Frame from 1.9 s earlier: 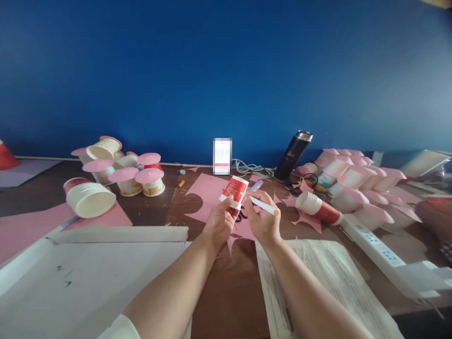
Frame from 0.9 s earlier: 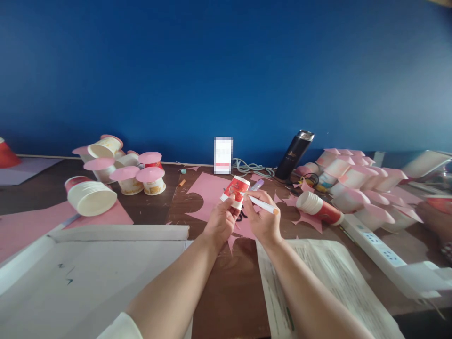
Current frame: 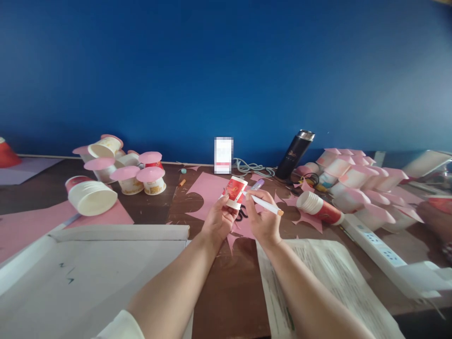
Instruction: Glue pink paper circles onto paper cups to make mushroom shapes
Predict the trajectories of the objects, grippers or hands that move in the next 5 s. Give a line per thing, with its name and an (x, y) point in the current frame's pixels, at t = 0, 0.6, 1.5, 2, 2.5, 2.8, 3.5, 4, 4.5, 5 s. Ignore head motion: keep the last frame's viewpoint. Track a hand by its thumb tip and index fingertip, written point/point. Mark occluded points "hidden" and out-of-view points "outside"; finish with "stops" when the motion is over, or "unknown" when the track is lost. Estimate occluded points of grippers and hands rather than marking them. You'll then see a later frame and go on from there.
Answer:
white marker with orange end: (265, 204) (262, 204) (261, 198) (269, 197) (259, 205) (256, 204) (254, 204) (254, 204) (263, 201) (261, 200)
left hand: (228, 195)/(227, 194) (229, 196)/(228, 195) (232, 195)/(234, 194) (237, 197)/(234, 196) stops
right hand: (249, 198)/(248, 195) (246, 198)/(244, 197) (254, 188)/(246, 185) (259, 190)/(261, 181) (246, 199)/(242, 194) (244, 199)/(240, 195) (243, 199)/(239, 195) (241, 200)/(237, 196) (248, 197)/(244, 194) (247, 196)/(242, 194)

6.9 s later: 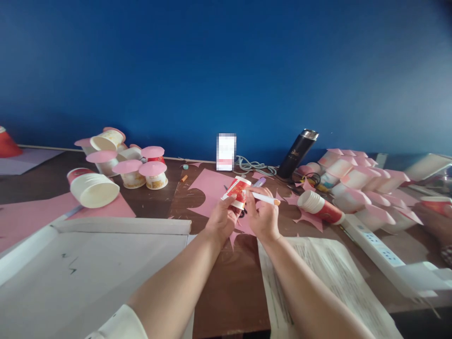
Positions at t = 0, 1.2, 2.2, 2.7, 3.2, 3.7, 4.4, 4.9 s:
red and white paper cup: (238, 191) (235, 190) (237, 190) (237, 189) (250, 192) (243, 189) (237, 186) (237, 184)
white marker with orange end: (263, 198) (258, 200) (262, 197) (277, 196) (276, 197) (272, 193) (266, 197) (268, 192)
left hand: (236, 195)/(235, 192) (239, 195)/(237, 191) (242, 196)/(239, 189) (242, 196)/(237, 190) (252, 201)/(252, 195) (239, 197)/(241, 197) (236, 194)/(235, 194) (240, 194)/(240, 193)
right hand: (250, 194)/(245, 192) (245, 195)/(241, 193) (251, 191)/(246, 187) (264, 186)/(261, 181) (263, 179)/(255, 184) (266, 183)/(266, 180) (251, 193)/(246, 193) (258, 186)/(264, 181)

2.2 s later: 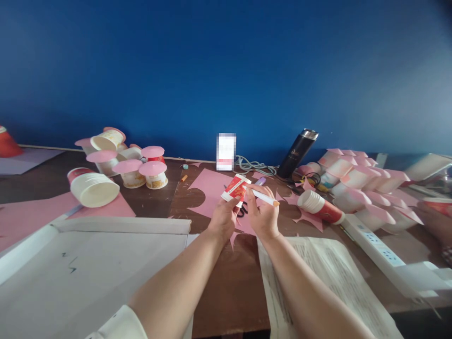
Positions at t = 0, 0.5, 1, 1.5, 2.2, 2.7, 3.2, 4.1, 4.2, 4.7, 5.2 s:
red and white paper cup: (237, 189) (237, 189) (250, 191) (243, 189) (236, 186) (237, 183) (242, 183) (215, 160) (207, 160) (213, 186) (214, 187)
white marker with orange end: (262, 197) (276, 195) (276, 197) (272, 193) (265, 197) (267, 191) (258, 193) (251, 199) (247, 199) (243, 202) (254, 197)
black-handled scissors: (242, 209) (242, 209) (242, 209) (242, 209) (242, 209) (242, 209) (242, 209) (242, 209) (242, 209) (239, 202) (285, 210)
left hand: (242, 195)/(238, 189) (242, 195)/(237, 189) (252, 201)/(252, 194) (239, 197)/(240, 196) (236, 194)/(235, 193) (240, 193)/(239, 192) (245, 197)/(245, 191) (209, 171)/(207, 173) (207, 171)/(205, 172) (213, 194)/(210, 192) (212, 196)/(209, 194)
right hand: (251, 191)/(246, 187) (263, 185)/(261, 180) (263, 179)/(255, 183) (265, 182)/(266, 179) (250, 193)/(245, 192) (258, 185)/(264, 180) (243, 192)/(251, 181) (244, 197)/(246, 187) (239, 202)/(242, 188) (236, 210)/(238, 194) (254, 202)/(251, 187)

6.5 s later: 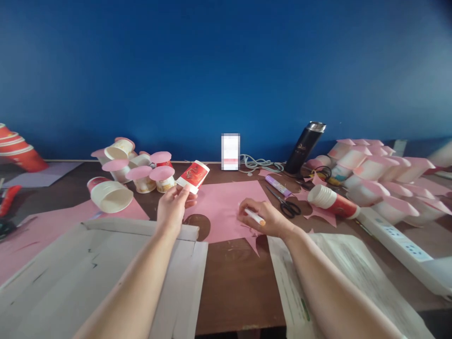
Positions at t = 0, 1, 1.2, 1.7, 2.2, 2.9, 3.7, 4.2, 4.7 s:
red and white paper cup: (193, 177) (217, 184) (222, 185) (221, 182) (201, 178) (212, 190) stops
white marker with orange end: (254, 217) (258, 196) (250, 193) (240, 191) (242, 192) (250, 191) (250, 192) (253, 192) (236, 208)
pink paper sheet with circular cutouts: (227, 210) (242, 205) stops
left hand: (191, 185)/(190, 189) (211, 196)/(210, 197) (218, 200)/(217, 199) (207, 192)/(200, 189) (212, 188)/(199, 170) (220, 197)/(210, 185) (221, 199)/(210, 187) stops
right hand: (240, 219)/(240, 214) (243, 194)/(250, 187) (234, 195)/(244, 185) (222, 196)/(235, 181) (231, 194)/(237, 183) (242, 188)/(240, 181) (239, 188)/(236, 186) (239, 189)/(236, 191) (227, 206)/(219, 209)

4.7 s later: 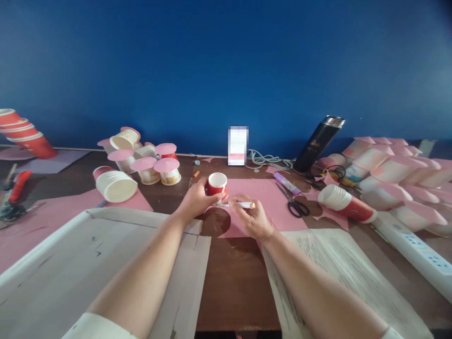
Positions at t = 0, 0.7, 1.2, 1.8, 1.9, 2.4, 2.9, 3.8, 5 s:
white marker with orange end: (242, 204) (243, 203) (240, 203) (220, 205) (220, 205) (216, 208) (218, 209) (235, 205) (244, 198)
left hand: (224, 194)/(216, 184) (223, 195)/(217, 182) (215, 184)/(221, 182) (215, 183)/(223, 184) (215, 183)/(223, 184) (219, 187)/(222, 184) stops
right hand: (233, 202)/(224, 205) (234, 201)/(226, 204) (230, 200)/(227, 201) (215, 206)/(212, 199) (213, 207)/(212, 198) (212, 209)/(210, 203) (216, 211)/(213, 205) (229, 206)/(224, 204) (239, 197)/(239, 205)

